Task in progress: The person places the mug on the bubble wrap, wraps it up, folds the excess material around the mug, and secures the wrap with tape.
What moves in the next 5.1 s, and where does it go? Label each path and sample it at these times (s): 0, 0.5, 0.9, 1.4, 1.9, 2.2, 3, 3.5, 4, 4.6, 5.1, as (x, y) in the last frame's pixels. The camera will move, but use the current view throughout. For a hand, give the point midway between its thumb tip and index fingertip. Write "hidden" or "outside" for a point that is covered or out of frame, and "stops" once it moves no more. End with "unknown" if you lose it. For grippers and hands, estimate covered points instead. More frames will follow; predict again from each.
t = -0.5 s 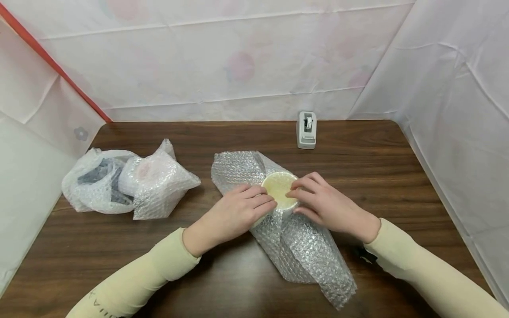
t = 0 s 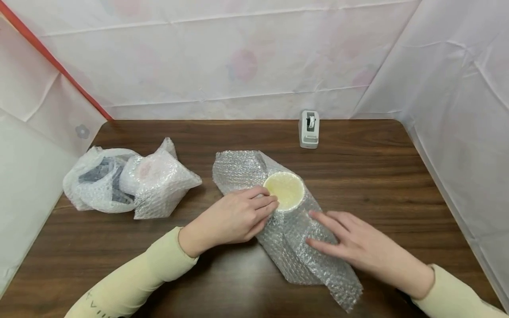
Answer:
bubble wrap sheet: (286, 223) (284, 222) (284, 222) (269, 198) (268, 190) (270, 189) (266, 188) (265, 192) (262, 192) (264, 189) (269, 200)
left hand: (266, 211) (265, 211) (271, 212) (270, 211) (274, 220) (268, 203) (269, 211) (257, 200) (227, 189) (243, 173) (257, 182)
right hand: (317, 239) (320, 274) (310, 270) (286, 193) (280, 174) (285, 170) (282, 194) (280, 215) stops

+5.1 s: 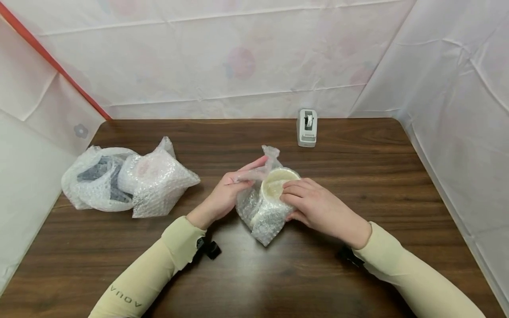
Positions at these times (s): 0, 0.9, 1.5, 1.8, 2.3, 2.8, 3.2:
bubble wrap sheet: (267, 198) (272, 197) (272, 197) (274, 197) (278, 194) (283, 192) (284, 191)
left hand: (255, 180) (268, 180) (259, 196) (269, 211) (265, 202) stops
right hand: (277, 213) (277, 206) (278, 206) (278, 207) (274, 208) (313, 138) (304, 133)

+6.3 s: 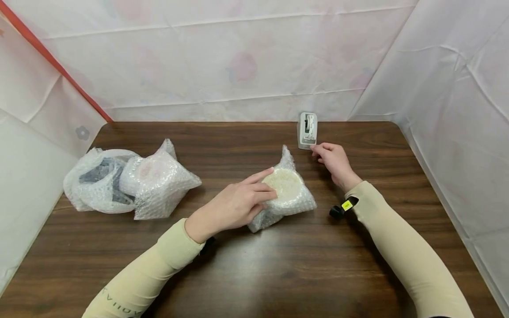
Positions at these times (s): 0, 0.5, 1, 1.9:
right hand: (305, 149) (305, 152) (312, 147) (308, 123)

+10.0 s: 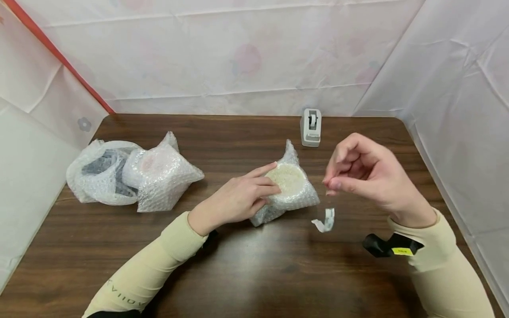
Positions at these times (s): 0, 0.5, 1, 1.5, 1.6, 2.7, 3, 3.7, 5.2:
strip of clear tape: (328, 215) (306, 215) (288, 202) (284, 201) (284, 200) (285, 196) (285, 195) (283, 196) (278, 202)
right hand: (327, 173) (295, 174) (279, 169) (275, 168) (274, 167) (270, 168) (270, 162) (273, 151) (297, 179)

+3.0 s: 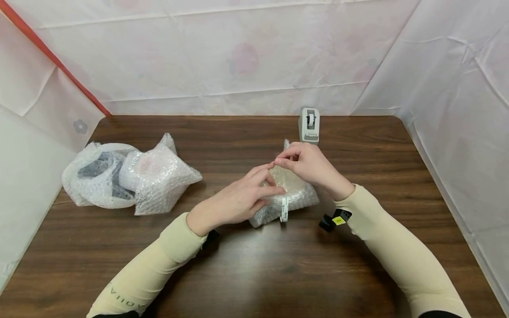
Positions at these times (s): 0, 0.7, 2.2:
right hand: (269, 163) (272, 152) (296, 179)

